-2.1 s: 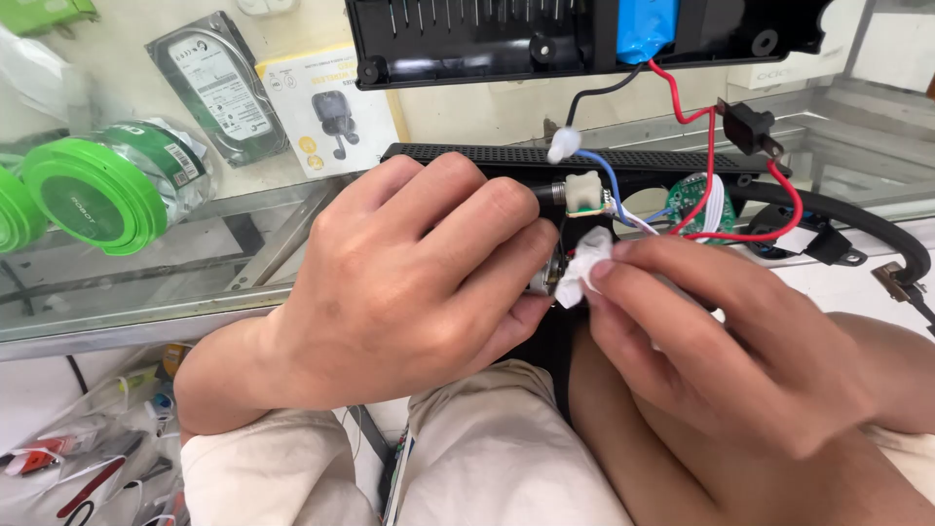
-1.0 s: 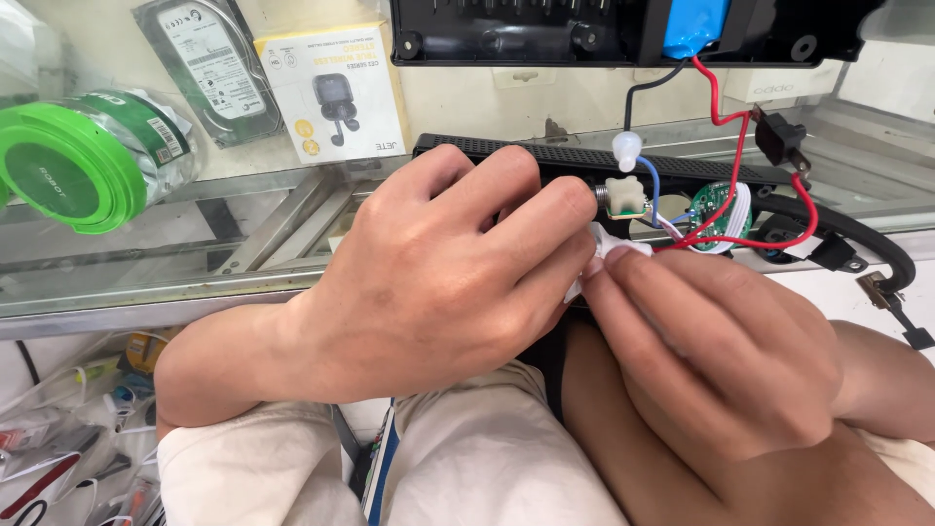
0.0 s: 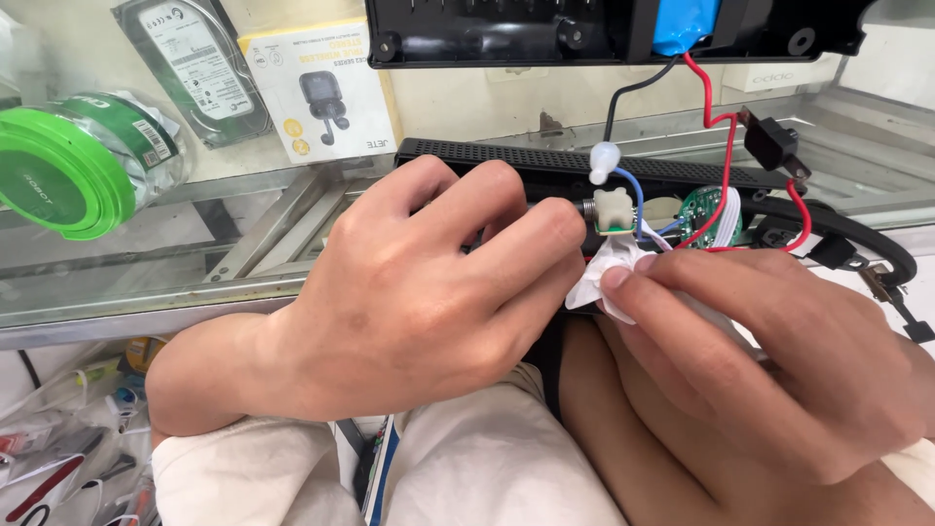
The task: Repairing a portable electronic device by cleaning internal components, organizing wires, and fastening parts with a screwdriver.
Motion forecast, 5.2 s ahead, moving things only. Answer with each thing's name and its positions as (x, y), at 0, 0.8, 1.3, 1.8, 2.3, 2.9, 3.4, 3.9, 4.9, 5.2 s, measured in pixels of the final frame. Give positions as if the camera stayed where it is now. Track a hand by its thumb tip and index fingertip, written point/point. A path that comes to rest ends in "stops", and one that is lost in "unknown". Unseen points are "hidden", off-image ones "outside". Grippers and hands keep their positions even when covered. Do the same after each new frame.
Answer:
white tissue: (606, 272) (638, 293) (650, 266) (649, 265) (667, 263) (637, 274) (629, 265) (620, 272) (615, 254) (640, 273)
left hand: (550, 222)/(505, 286) (555, 229)/(518, 275) (572, 223)/(518, 273) (580, 235)/(537, 259) (570, 244)/(543, 249) (569, 253)/(552, 235) (588, 258)/(548, 237) (571, 239)/(534, 240) (569, 236)/(519, 260) (597, 255)/(542, 257)
right hand: (606, 284)/(612, 283) (603, 270)/(585, 282) (639, 254)/(623, 284) (643, 267)/(621, 302) (638, 262)/(629, 283) (629, 311)/(616, 297) (648, 311)/(600, 295) (641, 306)/(594, 285) (612, 283)/(592, 273) (685, 308)/(641, 299)

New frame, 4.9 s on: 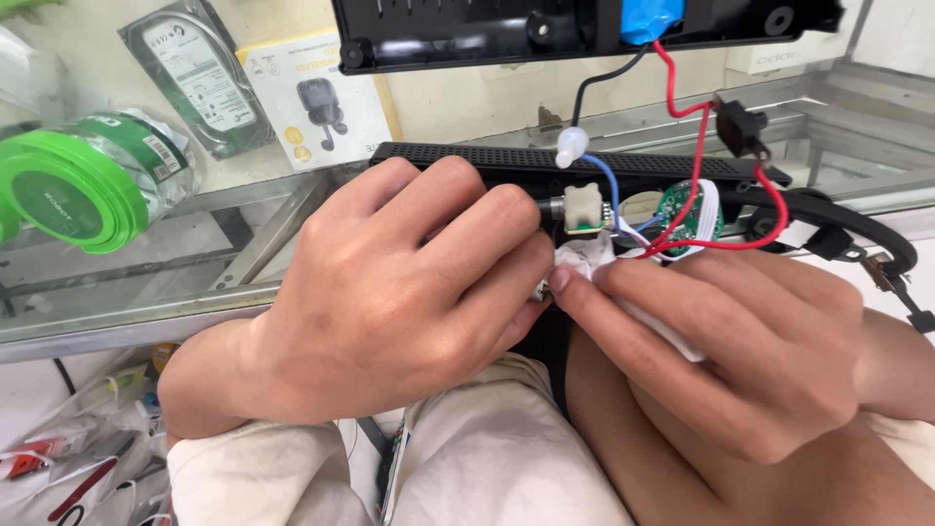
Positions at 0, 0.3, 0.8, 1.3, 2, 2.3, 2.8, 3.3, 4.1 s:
white tissue: (587, 257) (608, 277) hidden hidden hidden hidden hidden hidden hidden
curved metal tweezers: hidden hidden outside outside (723, 286) (752, 290) (746, 263) (663, 251) (640, 249)
silver motor and pump assembly: (542, 288) (557, 281) (573, 281) (568, 262) (556, 265) (558, 263) (582, 259) hidden hidden
left hand: (540, 242)/(493, 266) (567, 260)/(516, 263) (592, 285)/(542, 265) (589, 264)/(522, 258) (575, 273)/(529, 245) (585, 267)/(541, 232) (596, 271)/(533, 246) (553, 211)/(512, 268) (546, 206)/(504, 267)
right hand: (586, 287)/(564, 277) (652, 310)/(612, 302) (795, 384)/(819, 279) unknown

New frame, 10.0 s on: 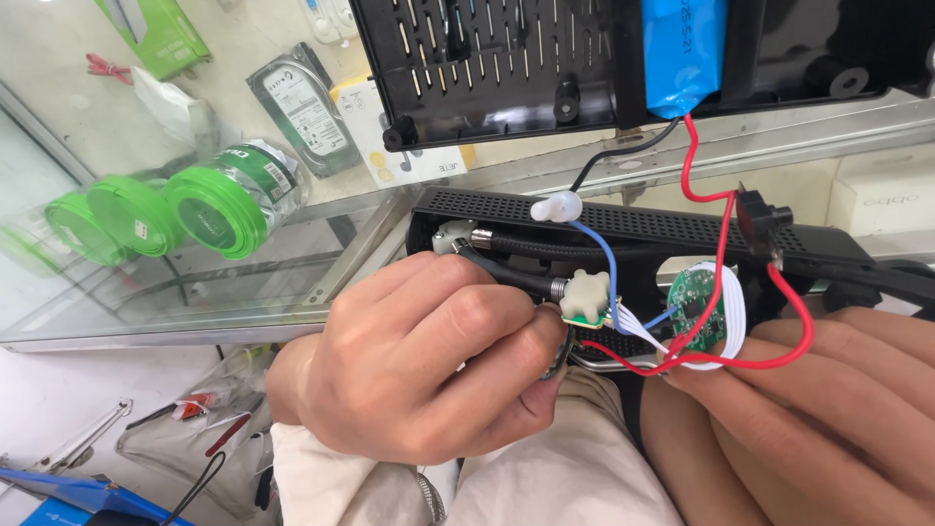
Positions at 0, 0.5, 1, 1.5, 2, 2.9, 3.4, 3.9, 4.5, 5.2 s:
curved metal tweezers: hidden (612, 366) (619, 380) (668, 426) outside outside outside outside stops
silver motor and pump assembly: (558, 355) (552, 356) (550, 357) (558, 358) (541, 373) (434, 416) (487, 384) (404, 434) (385, 388) (391, 377)
black plastic device housing: (621, 269) (621, 269) (621, 269) (621, 269) (621, 269) (621, 269) (585, 312) (443, 448) (398, 374) (413, 361)
left hand: (537, 355)/(534, 330) (530, 350)/(531, 329) (522, 347)/(528, 331) (549, 361)/(537, 335) (548, 350)/(501, 359) (452, 362)/(386, 331) (434, 323)/(424, 376) (396, 383)/(340, 364) (354, 305)/(353, 281) (407, 311)/(363, 271)

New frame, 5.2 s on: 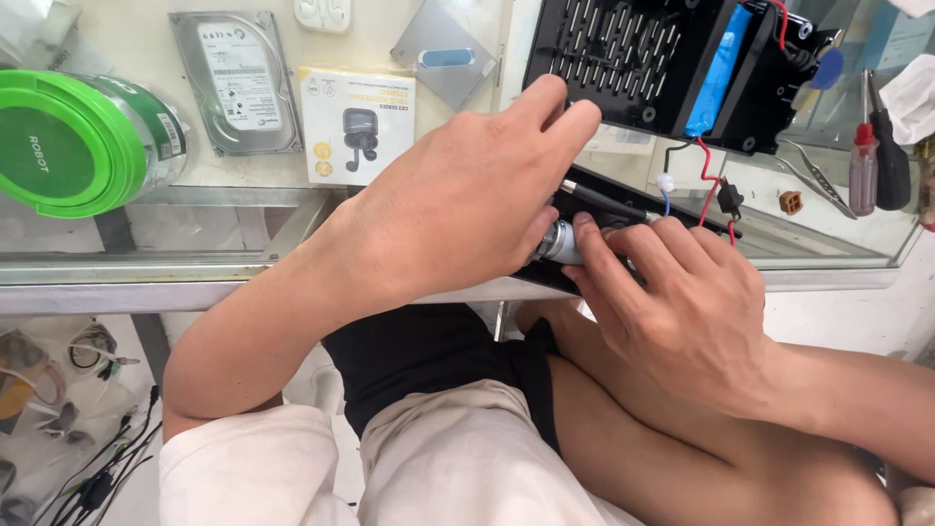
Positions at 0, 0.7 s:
silver motor and pump assembly: (562, 244) (575, 258)
black plastic device housing: (606, 219) (620, 241)
left hand: (545, 211)/(556, 157) (539, 218)/(539, 170)
right hand: (568, 259)/(579, 223) (588, 266)/(591, 235)

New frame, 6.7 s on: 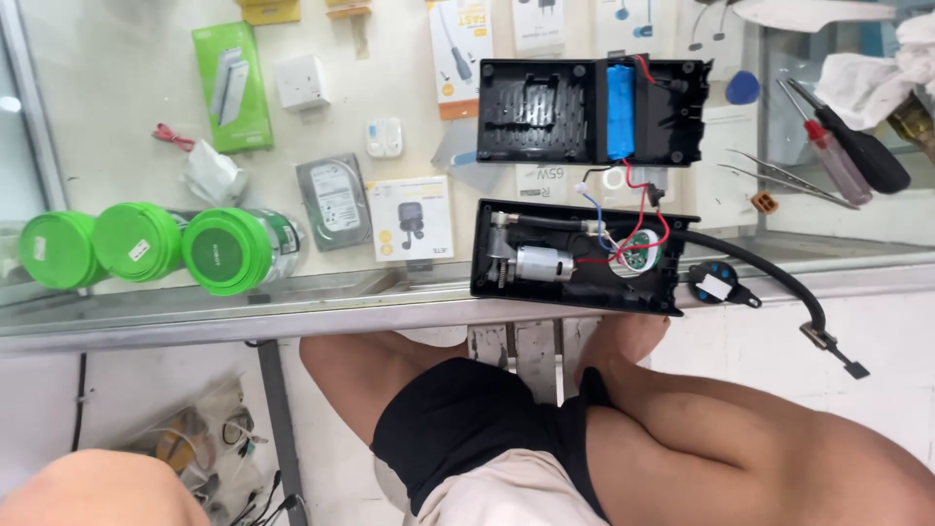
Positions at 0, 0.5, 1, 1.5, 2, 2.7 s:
round black button panel: (714, 283) (714, 283) (714, 283) (722, 288) (734, 316) (719, 310)

